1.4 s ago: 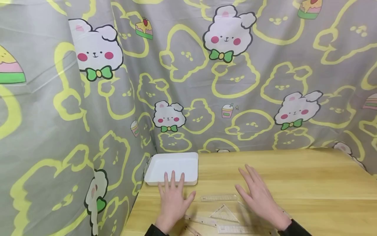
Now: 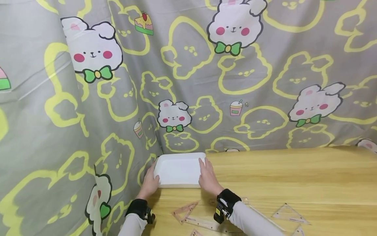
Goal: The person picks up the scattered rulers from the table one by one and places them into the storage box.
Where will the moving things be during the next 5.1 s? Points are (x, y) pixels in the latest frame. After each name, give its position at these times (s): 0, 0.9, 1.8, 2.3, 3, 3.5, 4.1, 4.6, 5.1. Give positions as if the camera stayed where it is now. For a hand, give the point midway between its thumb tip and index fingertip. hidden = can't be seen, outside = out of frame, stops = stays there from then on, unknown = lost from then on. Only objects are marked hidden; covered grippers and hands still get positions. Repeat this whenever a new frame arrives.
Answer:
white rectangular storage tray: (180, 170) (182, 171) (197, 172) (209, 172) (220, 170) (229, 170) (236, 168) stops
left hand: (159, 170) (159, 178) (174, 178) (184, 178) (194, 175) (203, 174) (210, 172) (215, 177) (225, 202)
right hand: (205, 168) (212, 171) (229, 172) (242, 172) (254, 172) (264, 172) (273, 169) (257, 167) (235, 201)

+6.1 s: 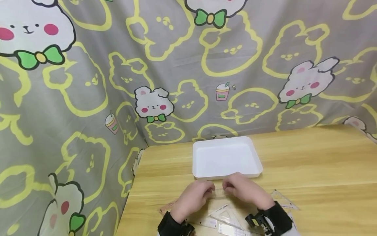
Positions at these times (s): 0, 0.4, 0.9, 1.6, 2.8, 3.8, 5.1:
short clear straight ruler: (219, 193) (225, 181) (234, 170) (236, 170) (234, 172) (239, 171) (239, 171)
clear isosceles set square: (225, 215) (225, 215) (225, 215) (225, 215) (225, 215) (224, 207) (226, 181)
left hand: (217, 194) (224, 183) (232, 171) (229, 169) (226, 167) (229, 210) (227, 188)
right hand: (229, 192) (236, 181) (245, 167) (253, 169) (248, 166) (231, 210) (233, 182)

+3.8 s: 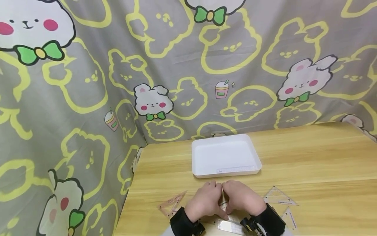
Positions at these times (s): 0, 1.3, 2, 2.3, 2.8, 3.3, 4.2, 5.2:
clear isosceles set square: (224, 204) (224, 178) (239, 157) (244, 153) (245, 152) (244, 153) (245, 155) (248, 157)
left hand: (229, 207) (227, 185) (240, 156) (244, 152) (241, 147) (240, 150) (240, 149) (248, 161)
right hand: (231, 207) (232, 179) (248, 156) (255, 155) (257, 156) (257, 156) (253, 157) (259, 162)

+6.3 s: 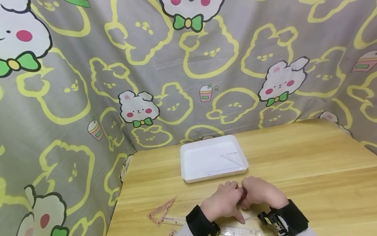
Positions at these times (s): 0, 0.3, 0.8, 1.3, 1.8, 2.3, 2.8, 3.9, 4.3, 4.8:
clear narrow set square: (246, 211) (245, 209) (238, 195) (231, 168) (225, 153) (226, 156) (221, 161) (225, 161) stops
left hand: (248, 214) (247, 210) (240, 193) (233, 162) (225, 145) (224, 149) (221, 155) (221, 159) (222, 161) (234, 159)
right hand: (249, 205) (248, 204) (247, 193) (238, 167) (234, 154) (236, 155) (233, 155) (247, 146) (246, 146) (254, 154)

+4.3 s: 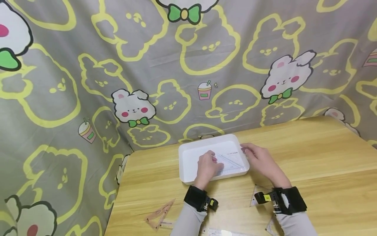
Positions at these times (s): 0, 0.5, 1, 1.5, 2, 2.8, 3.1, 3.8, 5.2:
clear set square with dark markings: (257, 197) (257, 197) (265, 192) (265, 192) (260, 195) (238, 161) (228, 155) (215, 148) (212, 158)
left hand: (222, 162) (235, 160) (270, 197) (266, 201) (264, 196) (235, 158) (223, 149) (212, 142) (208, 157)
right hand: (248, 147) (256, 156) (268, 174) (267, 174) (263, 174) (247, 159) (234, 152) (227, 144) (225, 154)

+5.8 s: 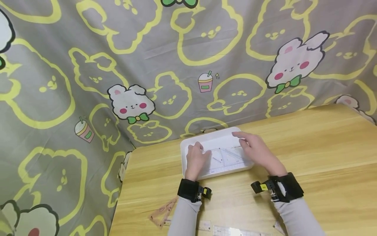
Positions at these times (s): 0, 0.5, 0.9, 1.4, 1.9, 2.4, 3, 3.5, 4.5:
clear set square with purple markings: (279, 227) (279, 227) (291, 234) (282, 220) (267, 208) (254, 192) (234, 168) (209, 154) (201, 156)
left hand: (211, 151) (253, 164) (293, 226) (284, 221) (267, 210) (259, 191) (237, 168) (210, 146) (201, 152)
right hand: (240, 137) (262, 134) (268, 146) (269, 162) (273, 189) (262, 188) (250, 171) (224, 154) (217, 156)

